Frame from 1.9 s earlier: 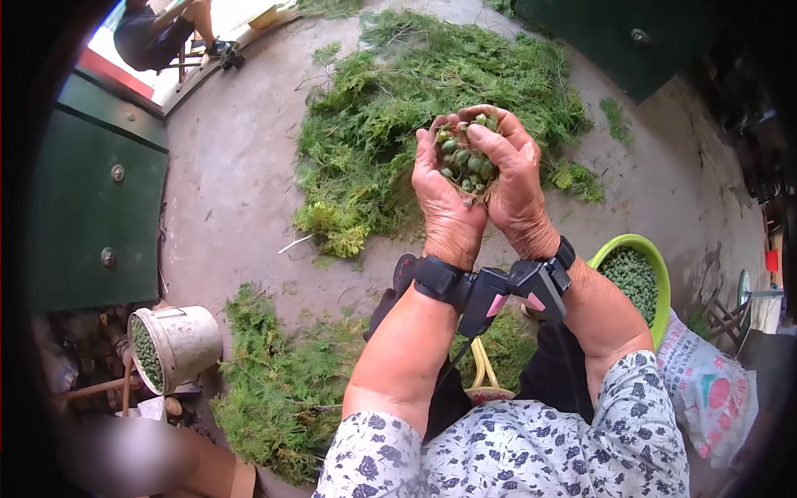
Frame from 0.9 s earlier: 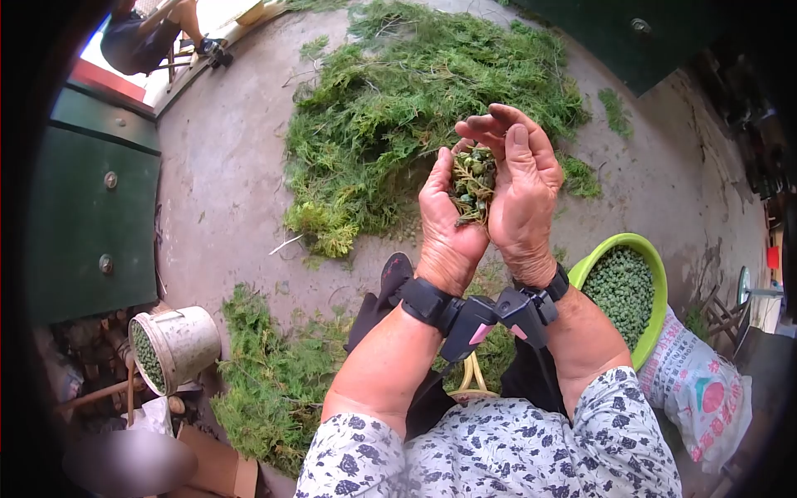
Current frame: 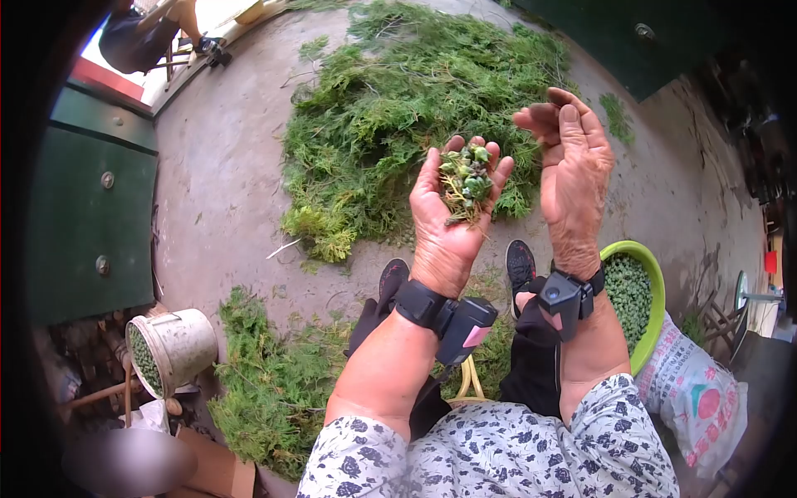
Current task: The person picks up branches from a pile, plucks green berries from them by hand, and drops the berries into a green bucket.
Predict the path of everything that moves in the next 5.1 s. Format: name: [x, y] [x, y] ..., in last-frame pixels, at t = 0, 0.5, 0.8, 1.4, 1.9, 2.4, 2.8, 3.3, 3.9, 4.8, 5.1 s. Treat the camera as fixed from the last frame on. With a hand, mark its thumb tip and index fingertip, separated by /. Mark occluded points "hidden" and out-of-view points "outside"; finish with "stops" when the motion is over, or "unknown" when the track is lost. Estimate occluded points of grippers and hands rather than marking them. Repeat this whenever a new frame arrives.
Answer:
handful of green berries and sprigs: [464, 181] [430, 164] [424, 165] [417, 164] [459, 177] [469, 182] stops
left hand: [433, 148]/[457, 141] [391, 141]/[418, 127] [386, 147]/[413, 130] [379, 142]/[403, 131] [426, 145]/[455, 135] [438, 151]/[467, 139] stops
right hand: [564, 109]/[551, 88] [440, 208]/[447, 143] [445, 190]/[445, 166] [481, 271]/[462, 262] [496, 163]/[480, 135] [510, 153]/[502, 131] [514, 142]/[511, 131] [489, 177]/[487, 162] [505, 157]/[498, 149] [530, 140]/[523, 138] [515, 149]/[510, 144]

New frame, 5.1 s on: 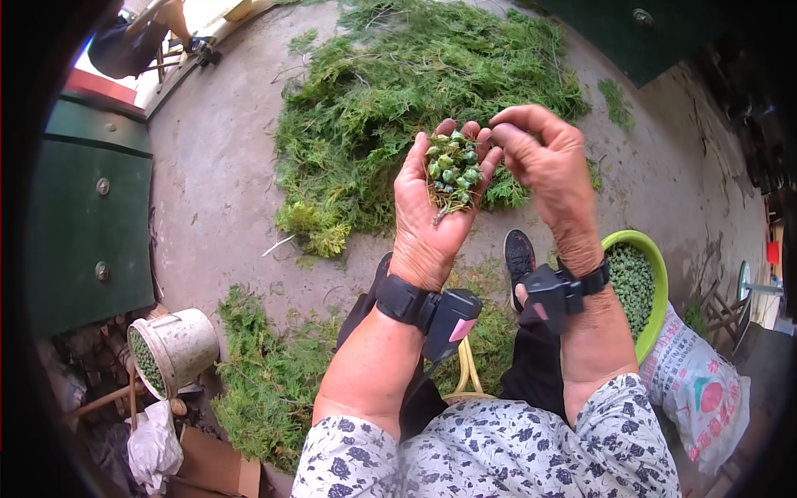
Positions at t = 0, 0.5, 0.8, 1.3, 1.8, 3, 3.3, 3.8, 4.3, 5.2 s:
handful of green berries and sprigs: [452, 169] [439, 163] [438, 163] [456, 172] [464, 191] [569, 394] [529, 411] [496, 391] stops
left hand: [418, 135]/[449, 124] [405, 135]/[436, 118] [405, 138]/[434, 116] [421, 140]/[454, 121] [435, 156]/[468, 147] [572, 368]/[593, 366] [536, 382]/[557, 380] [483, 366]/[512, 361] [482, 365]/[512, 360] [491, 368]/[520, 361]
right hand: [499, 129]/[494, 124] [472, 176]/[465, 152] [514, 135]/[497, 121] [491, 152]/[485, 148] [629, 160]/[617, 157] [620, 391]/[619, 375] [550, 406]/[552, 387] [562, 383]/[556, 373] [531, 394]/[535, 383] [565, 375]/[569, 367]

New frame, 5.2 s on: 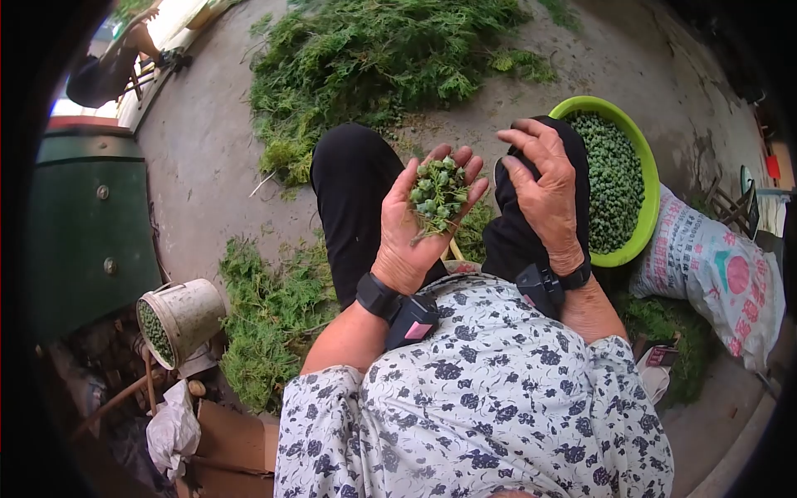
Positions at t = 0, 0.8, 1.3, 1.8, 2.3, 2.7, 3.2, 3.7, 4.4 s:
handful of green berries and sprigs: [438, 193] [452, 204] [452, 203] [455, 205] [456, 206] [456, 206] [449, 208] [428, 187] [425, 183]
left hand: [416, 160]/[445, 147] [431, 167]/[460, 164] [433, 167]/[463, 162] [436, 169]/[467, 165] [441, 173]/[465, 167] [441, 171]/[466, 165] [469, 219]/[453, 161] [400, 159]/[427, 143] [398, 154]/[426, 138]
right hand: [508, 160]/[506, 144] [478, 180]/[463, 168] [478, 170]/[470, 163] [475, 168]/[472, 163] [463, 169]/[459, 166] [477, 161]/[474, 162] [455, 193]/[450, 179] [467, 188]/[463, 183] [473, 182]/[468, 175]

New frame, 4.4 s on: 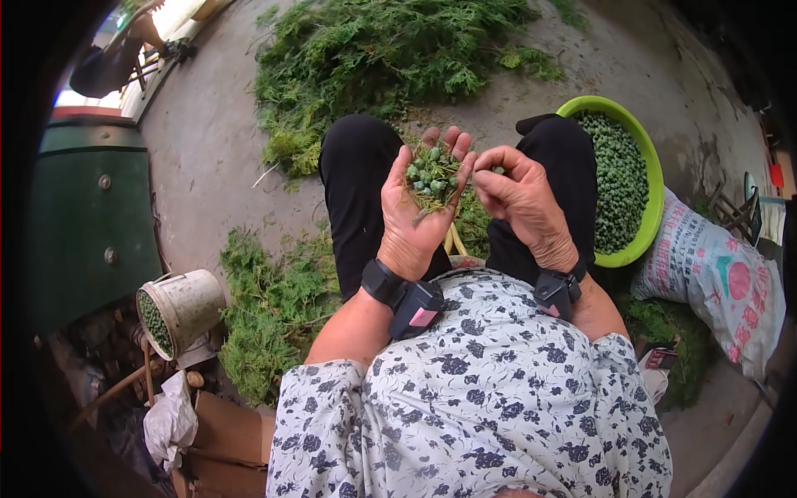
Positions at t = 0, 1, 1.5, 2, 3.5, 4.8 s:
handful of green berries and sprigs: [432, 177] [446, 181] [448, 181] [452, 182] [461, 193] [461, 196]
left hand: [406, 146]/[435, 131] [423, 148]/[443, 141] [426, 146]/[461, 137] [430, 148]/[465, 140] [446, 157]/[475, 150] [441, 161]/[470, 161]
right hand: [482, 176]/[477, 170] [648, 156]/[651, 144] [471, 199]/[466, 177] [475, 188]/[468, 169] [507, 155]/[500, 148] [489, 164]/[479, 161]

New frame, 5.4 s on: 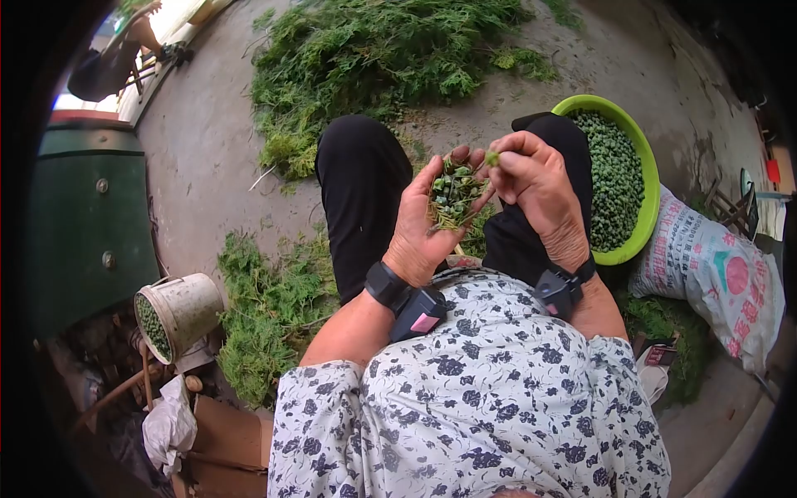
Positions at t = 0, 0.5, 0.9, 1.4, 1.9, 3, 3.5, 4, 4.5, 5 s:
right hand: [505, 157]/[495, 155] [476, 178]/[465, 167] [497, 158]/[488, 149] [478, 168]/[474, 157] [483, 164]/[475, 152] [480, 181]/[470, 172] [506, 155]/[495, 150] [476, 184]/[472, 171] [630, 152]/[632, 141] [550, 153]/[545, 139]

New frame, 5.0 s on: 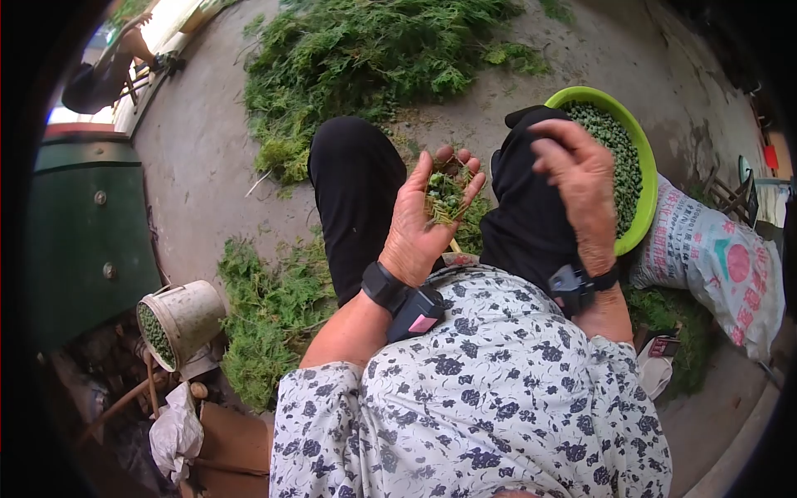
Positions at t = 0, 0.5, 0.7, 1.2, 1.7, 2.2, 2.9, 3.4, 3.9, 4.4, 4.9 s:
left hand: [428, 155]/[449, 151] [420, 156]/[448, 151] [422, 155]/[450, 148] [421, 158]/[451, 148] [421, 160]/[456, 153] [456, 210]/[440, 155] [421, 157]/[453, 146] [431, 156]/[467, 144] [426, 156]/[464, 147] [424, 156]/[460, 147] [424, 159]/[458, 144]
right hand: [540, 146]/[535, 132] [465, 170]/[458, 164] [473, 162]/[462, 152] [475, 156]/[465, 157] [447, 190]/[440, 175] [445, 182]/[443, 166] [562, 127]/[553, 120] [499, 174]/[492, 156] [482, 168]/[475, 158] [478, 175]/[467, 164] [486, 163]/[475, 157]

